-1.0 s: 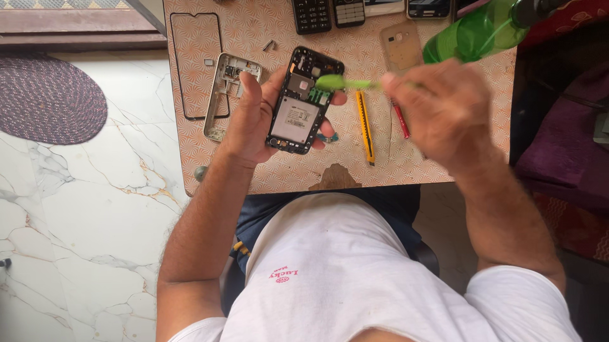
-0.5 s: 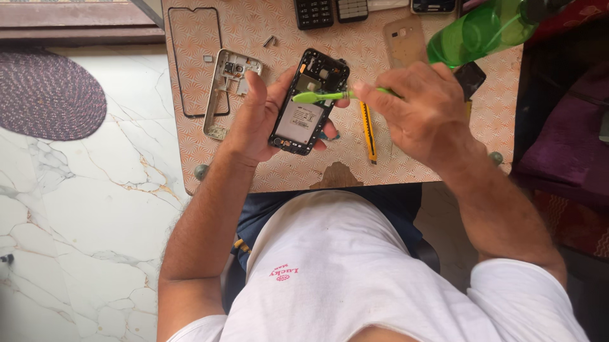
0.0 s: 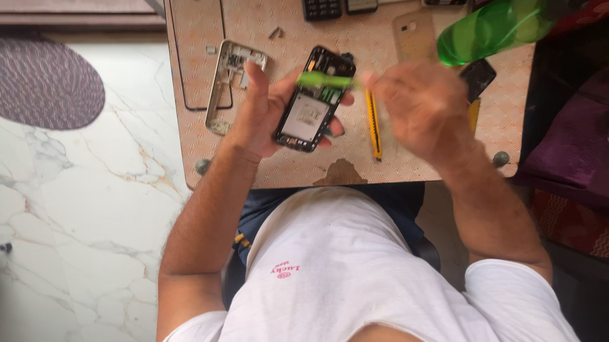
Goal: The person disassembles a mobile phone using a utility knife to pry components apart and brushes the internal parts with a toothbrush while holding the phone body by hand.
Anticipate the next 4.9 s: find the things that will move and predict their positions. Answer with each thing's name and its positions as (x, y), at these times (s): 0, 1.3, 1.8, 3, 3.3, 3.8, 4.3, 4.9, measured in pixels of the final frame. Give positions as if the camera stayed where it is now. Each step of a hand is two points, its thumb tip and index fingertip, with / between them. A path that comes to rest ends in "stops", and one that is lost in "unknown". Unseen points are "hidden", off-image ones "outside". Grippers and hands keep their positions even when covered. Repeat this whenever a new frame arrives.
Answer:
black opened smartphone body: (315, 99) (308, 91) (298, 85) (309, 94) (319, 110) (324, 114) (326, 114) (329, 112)
green toothbrush: (357, 83) (333, 119) (336, 123) (370, 107) (388, 104) (406, 80) (409, 83) (388, 79)
left hand: (243, 66)/(337, 70) (237, 60)/(324, 57) (233, 56)/(310, 47) (269, 70)/(330, 73) (300, 108)/(337, 72) (322, 134)/(340, 81) (328, 124)/(343, 88) (331, 122)/(348, 89)
right hand: (378, 92)/(363, 83) (359, 111)/(342, 111) (365, 127)/(348, 121) (395, 104)/(374, 101) (410, 93)/(411, 89) (425, 83)/(420, 78) (431, 87)/(432, 74) (411, 92)/(410, 77)

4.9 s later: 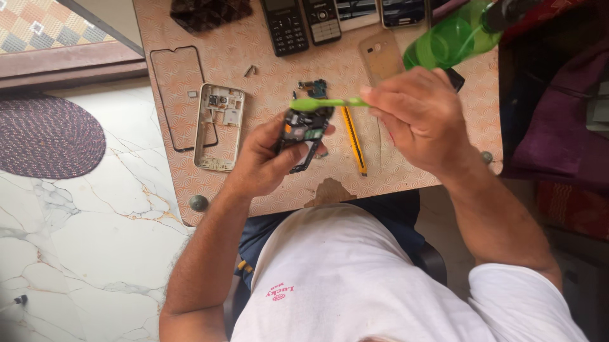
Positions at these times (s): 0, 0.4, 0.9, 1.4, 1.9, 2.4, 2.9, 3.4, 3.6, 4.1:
black opened smartphone body: (304, 137) (302, 142) (299, 142) (301, 134) (294, 143) (293, 141) (286, 139) (278, 128) (273, 128) (268, 133)
green toothbrush: (352, 102) (352, 101) (344, 107) (354, 93) (362, 95) (348, 93) (365, 98) (343, 145) (330, 170) (385, 128)
left hand: (307, 146)/(318, 114) (306, 148)/(316, 115) (304, 149)/(312, 115) (304, 153)/(315, 130) (300, 151)/(307, 119) (299, 151)/(306, 120) (293, 147)/(297, 115) (259, 118)/(284, 103) (244, 115)/(283, 99) (225, 112)/(278, 109)
right hand: (376, 111)/(372, 98) (368, 108)/(365, 96) (372, 104)/(361, 96) (368, 105)/(362, 98) (370, 92)/(365, 88) (367, 96)/(364, 90) (377, 104)/(374, 95) (364, 134)/(358, 135) (350, 158)/(345, 159) (391, 152)/(397, 138)

